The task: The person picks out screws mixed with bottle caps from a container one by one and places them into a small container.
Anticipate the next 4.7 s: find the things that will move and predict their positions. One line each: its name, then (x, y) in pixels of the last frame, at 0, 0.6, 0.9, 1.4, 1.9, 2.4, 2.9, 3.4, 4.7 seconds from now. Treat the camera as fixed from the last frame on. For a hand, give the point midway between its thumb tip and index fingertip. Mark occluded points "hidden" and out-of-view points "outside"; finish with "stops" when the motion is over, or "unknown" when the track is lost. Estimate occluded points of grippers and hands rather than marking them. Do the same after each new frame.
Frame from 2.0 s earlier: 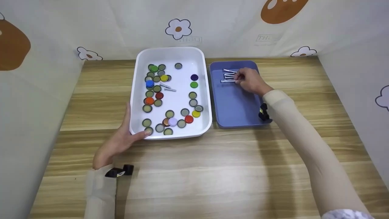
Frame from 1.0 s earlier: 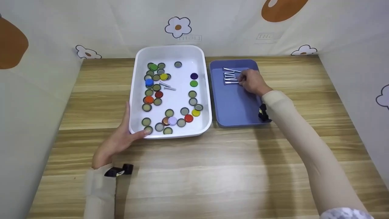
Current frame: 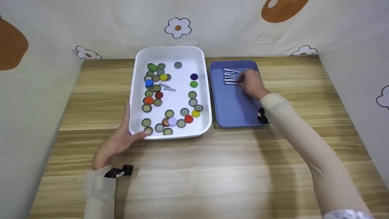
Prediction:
right hand: (237, 84) (235, 85) (232, 85) (223, 89) (218, 91) (215, 93) (205, 98) (196, 95) (177, 82)

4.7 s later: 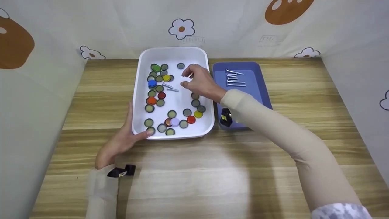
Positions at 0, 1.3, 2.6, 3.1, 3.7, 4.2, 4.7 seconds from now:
right hand: (180, 82) (169, 80) (173, 88) (174, 91) (173, 92) (173, 92) (176, 91)

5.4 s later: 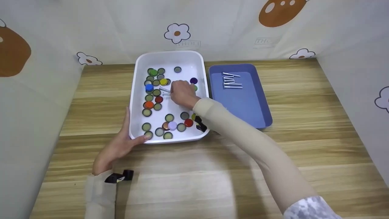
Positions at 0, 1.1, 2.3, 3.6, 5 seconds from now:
silver screw: (168, 95) (176, 85) (196, 78) (217, 80) (227, 89)
right hand: (171, 96) (177, 86) (197, 80) (218, 82) (228, 90)

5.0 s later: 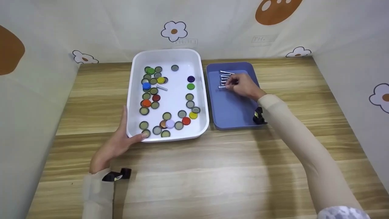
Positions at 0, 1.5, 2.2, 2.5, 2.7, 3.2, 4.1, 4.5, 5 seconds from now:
right hand: (225, 89) (229, 91) (227, 90) (221, 90) (215, 90) (208, 90) (189, 88) (181, 86) (169, 86)

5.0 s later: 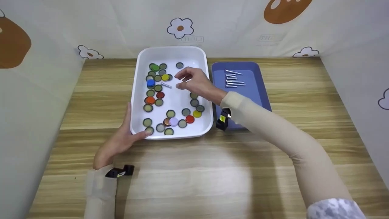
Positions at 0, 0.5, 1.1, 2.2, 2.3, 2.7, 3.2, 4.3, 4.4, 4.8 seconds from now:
right hand: (174, 84) (170, 80) (164, 76) (158, 77) (159, 78) (162, 82) (165, 87) (168, 88) stops

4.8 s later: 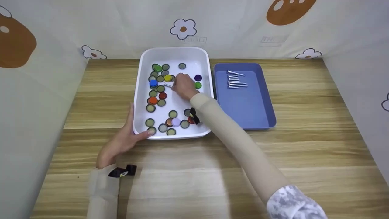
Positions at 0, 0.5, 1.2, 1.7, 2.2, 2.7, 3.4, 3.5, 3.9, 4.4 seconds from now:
silver screw: (170, 86) (171, 85) (171, 77) (169, 80) (174, 79) (180, 77) (199, 75) (202, 75) (209, 79) (218, 80)
right hand: (170, 89) (176, 87) (176, 80) (173, 82) (177, 82) (184, 80) (203, 79) (205, 79) (211, 81) (221, 83)

